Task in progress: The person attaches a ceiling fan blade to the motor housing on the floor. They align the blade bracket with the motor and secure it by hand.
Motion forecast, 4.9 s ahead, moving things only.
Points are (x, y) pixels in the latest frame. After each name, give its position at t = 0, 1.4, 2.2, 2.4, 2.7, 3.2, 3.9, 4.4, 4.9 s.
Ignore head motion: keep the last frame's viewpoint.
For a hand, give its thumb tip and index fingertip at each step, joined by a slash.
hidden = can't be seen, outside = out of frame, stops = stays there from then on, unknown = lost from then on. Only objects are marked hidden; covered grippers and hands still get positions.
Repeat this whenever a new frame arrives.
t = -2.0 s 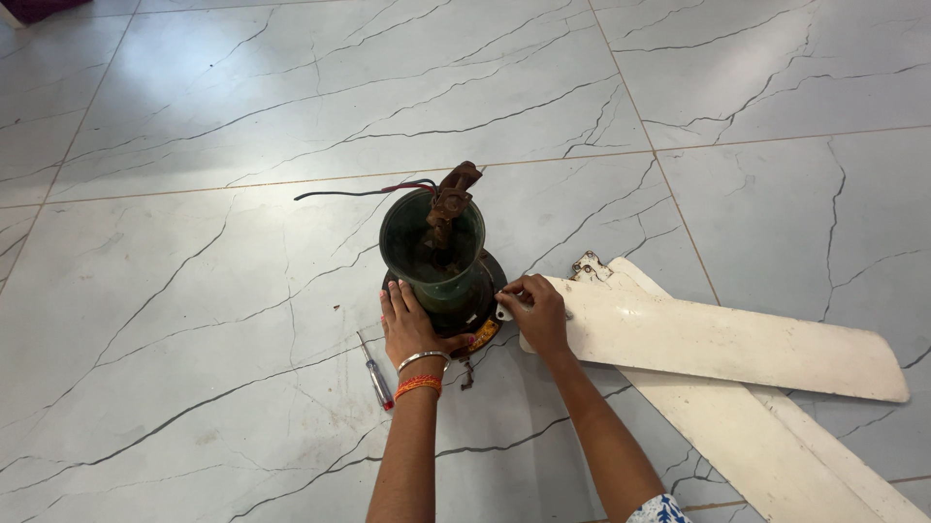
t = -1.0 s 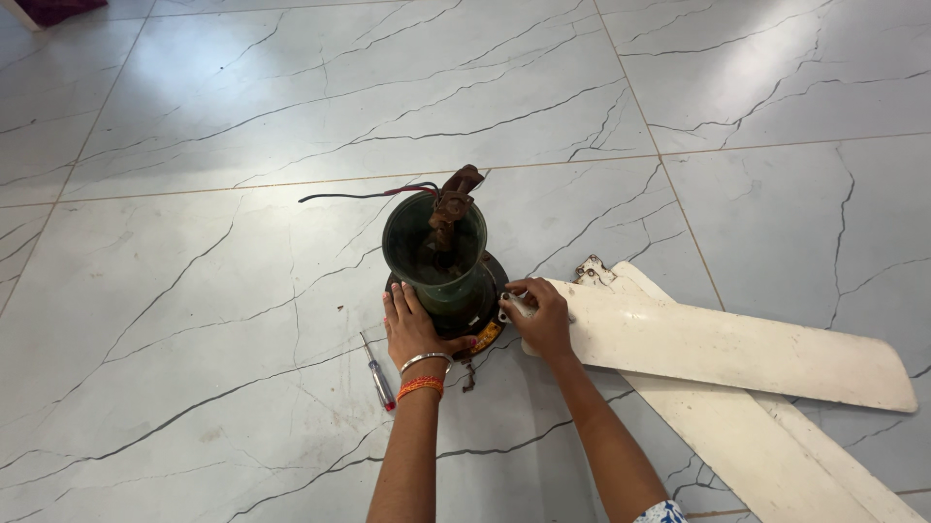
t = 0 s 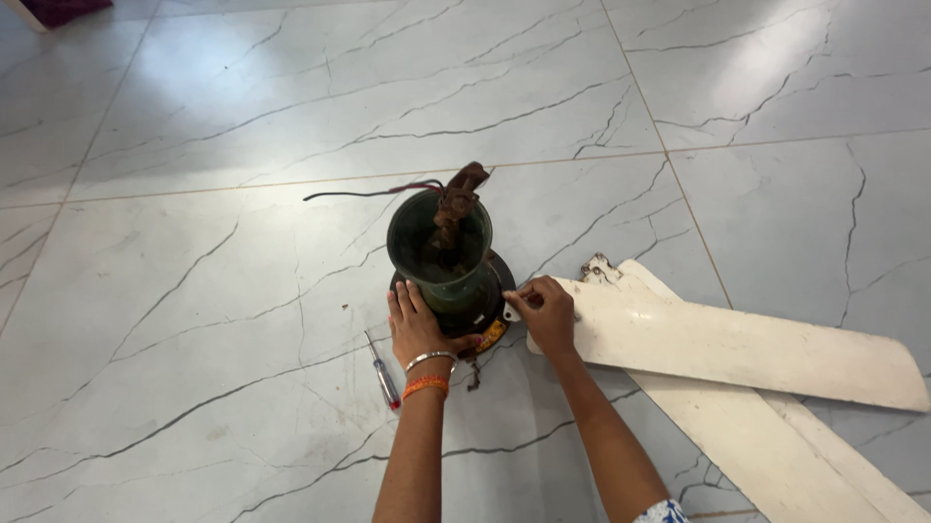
right hand: (504, 293)/(522, 298) (505, 295)/(515, 294) (506, 291)/(513, 289) (504, 291)/(515, 290) (503, 291)/(515, 292) (507, 297)/(507, 288) (503, 294)/(512, 293) (503, 297)/(503, 287) (504, 295)/(504, 287)

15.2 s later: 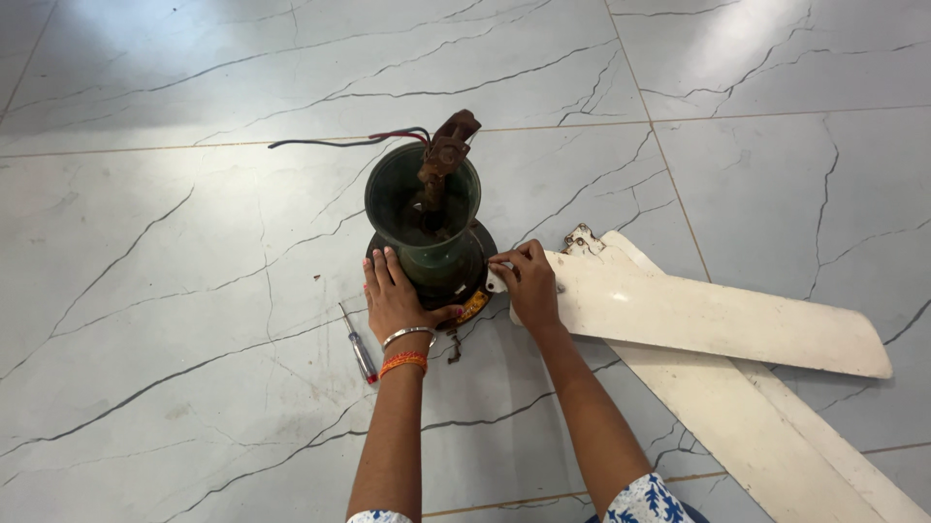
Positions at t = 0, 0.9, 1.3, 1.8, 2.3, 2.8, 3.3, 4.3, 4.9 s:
right hand: (490, 264)/(494, 260) (494, 267)/(495, 258) (494, 271)/(493, 261) (495, 264)/(497, 259) (491, 258)/(494, 256) (490, 262)/(496, 249) (492, 258)/(497, 258) (503, 302)/(501, 276) (505, 310)/(495, 277)

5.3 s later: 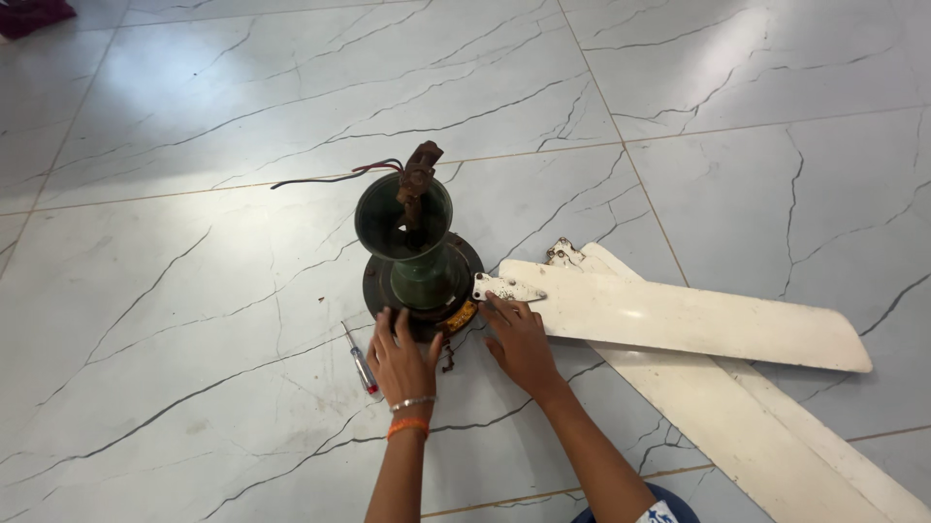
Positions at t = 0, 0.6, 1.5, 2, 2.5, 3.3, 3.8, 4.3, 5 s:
small dark screw: hidden (444, 373) (447, 328) (467, 318) (485, 298) (493, 298) (493, 297) (479, 292) (474, 293)
left hand: (442, 335)/(403, 312) (460, 376)/(440, 375) (443, 333)/(433, 324) (472, 325)/(465, 304) (477, 316)/(473, 311) (463, 316)/(385, 267) stops
right hand: (485, 342)/(482, 306) (491, 341)/(484, 310) (471, 323)/(469, 306) (467, 331)/(467, 319) (490, 300)/(484, 299) (494, 301)/(496, 293) (494, 304)/(494, 292) (484, 293)/(483, 284) (482, 297)/(475, 289)

